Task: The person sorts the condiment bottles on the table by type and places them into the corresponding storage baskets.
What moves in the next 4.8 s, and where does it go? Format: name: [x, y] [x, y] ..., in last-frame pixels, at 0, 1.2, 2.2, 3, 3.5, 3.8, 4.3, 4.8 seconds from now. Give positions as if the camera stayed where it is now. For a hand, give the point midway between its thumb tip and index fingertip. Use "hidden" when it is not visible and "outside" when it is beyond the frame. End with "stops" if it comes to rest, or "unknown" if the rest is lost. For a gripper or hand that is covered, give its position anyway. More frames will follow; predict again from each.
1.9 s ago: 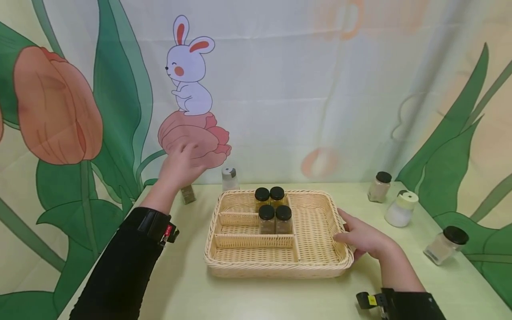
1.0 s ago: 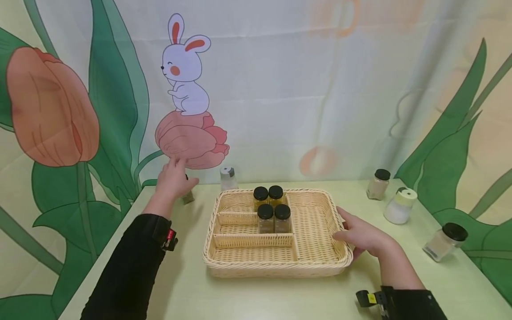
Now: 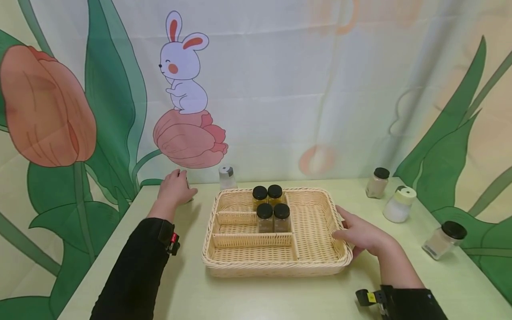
brown spice jar with black lid: hidden [187, 195] [191, 190] [194, 180] [197, 177] [202, 178] [211, 179] [221, 184]
left hand: [192, 179] [190, 183] [194, 178] [198, 168] [203, 165] [208, 164] [218, 166] [227, 172]

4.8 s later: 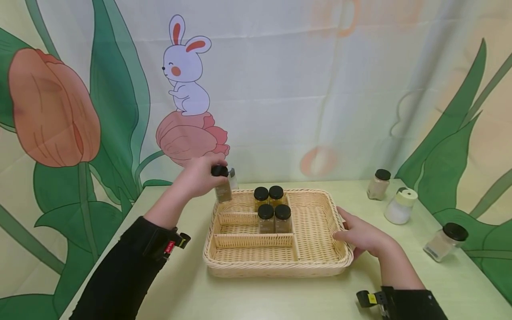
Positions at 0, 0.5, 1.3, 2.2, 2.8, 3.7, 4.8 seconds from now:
brown spice jar with black lid: [222, 184] [230, 190] [241, 201] [249, 211] [249, 216] [250, 220] [250, 221]
left hand: [229, 173] [237, 179] [247, 190] [255, 200] [255, 206] [255, 212] [255, 203]

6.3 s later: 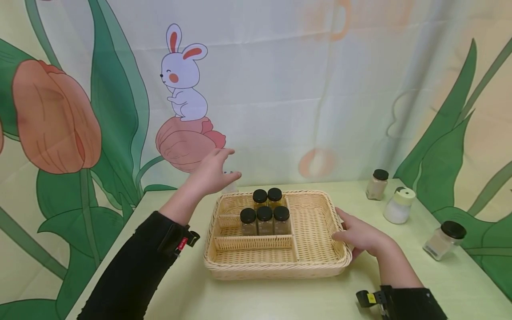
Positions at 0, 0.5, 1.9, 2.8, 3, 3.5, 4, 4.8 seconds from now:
left hand: [238, 162] [232, 161] [231, 163] [235, 169] [235, 170] [233, 174] [233, 176] [225, 178]

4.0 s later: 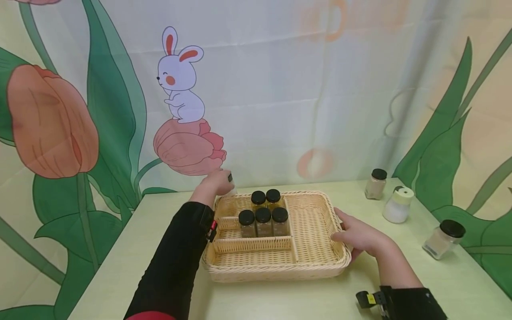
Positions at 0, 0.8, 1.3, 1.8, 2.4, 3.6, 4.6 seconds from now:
white shaker with gray cap: [229, 184] [218, 191] [210, 197] [210, 198] [209, 196] [207, 175] [226, 166]
left hand: [232, 178] [223, 180] [217, 187] [216, 186] [215, 186] [212, 164] [228, 151]

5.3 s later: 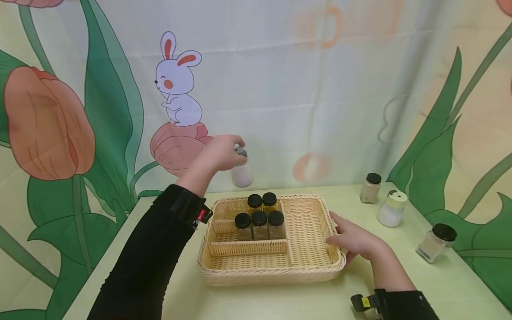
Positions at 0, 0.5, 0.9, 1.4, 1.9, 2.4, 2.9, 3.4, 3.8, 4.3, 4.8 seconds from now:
white shaker with gray cap: [241, 167] [257, 170] [266, 174] [277, 176] [284, 178] [289, 181] [291, 185] [295, 191] [296, 196] [295, 201] [296, 206]
left hand: [245, 153] [260, 155] [270, 158] [280, 161] [288, 163] [294, 165] [297, 170] [300, 176] [301, 181] [300, 186] [300, 192]

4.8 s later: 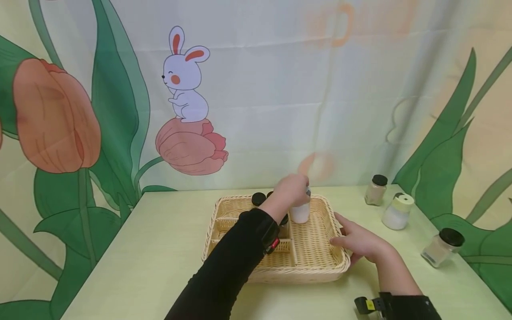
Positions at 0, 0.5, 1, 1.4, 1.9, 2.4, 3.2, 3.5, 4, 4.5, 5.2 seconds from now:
left hand: [305, 191] [304, 195] [303, 197] [303, 195] [299, 182] [278, 171] [239, 174] [227, 176] [217, 191] [217, 201] [218, 212]

